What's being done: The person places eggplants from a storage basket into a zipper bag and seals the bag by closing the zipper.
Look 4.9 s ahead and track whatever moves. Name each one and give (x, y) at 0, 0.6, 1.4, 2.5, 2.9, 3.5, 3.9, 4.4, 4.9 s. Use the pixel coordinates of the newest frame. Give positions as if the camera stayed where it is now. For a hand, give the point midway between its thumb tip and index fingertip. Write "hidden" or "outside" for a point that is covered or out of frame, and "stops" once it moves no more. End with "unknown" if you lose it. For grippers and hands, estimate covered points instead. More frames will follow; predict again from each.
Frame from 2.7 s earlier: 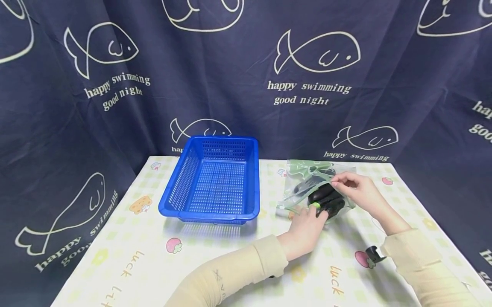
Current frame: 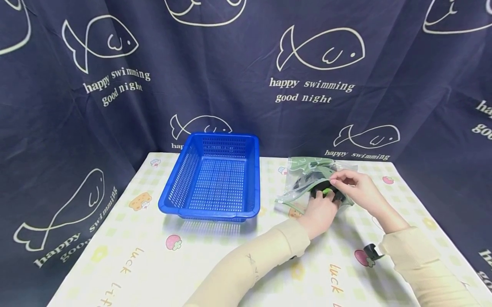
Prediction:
clear zipper bag with green print: (315, 186) (315, 186) (319, 186) (321, 187) (323, 188) (324, 190) (328, 190) stops
left hand: (341, 209) (338, 207) (315, 209) (291, 202) (290, 203) (292, 198) (294, 195) stops
right hand: (337, 180) (336, 180) (341, 180) (351, 183) (357, 188) (332, 195) (310, 196) (301, 196) (301, 196)

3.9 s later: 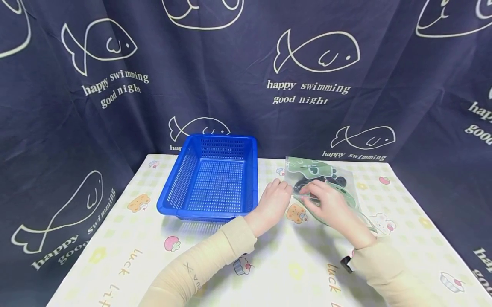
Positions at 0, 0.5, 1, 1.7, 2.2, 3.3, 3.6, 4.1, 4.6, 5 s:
clear zipper bag with green print: (324, 190) (324, 190) (325, 191) (324, 192) (323, 191) (321, 191) (320, 191) (319, 190) (313, 189) (310, 189)
left hand: (292, 195) (294, 194) (293, 196) (289, 200) (287, 199) (305, 202) (310, 203) (308, 204) (302, 205) (299, 205)
right hand: (307, 197) (298, 196) (298, 196) (304, 202) (313, 204) (323, 207) (321, 207) (320, 207) (327, 212) (333, 213)

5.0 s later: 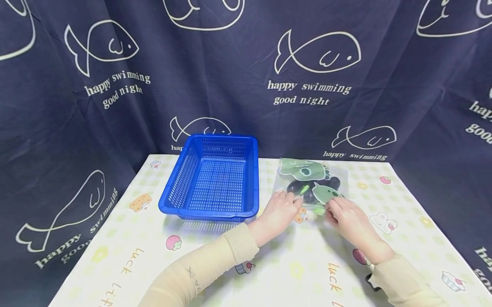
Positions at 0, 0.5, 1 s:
right hand: (334, 212) (343, 213) (354, 210)

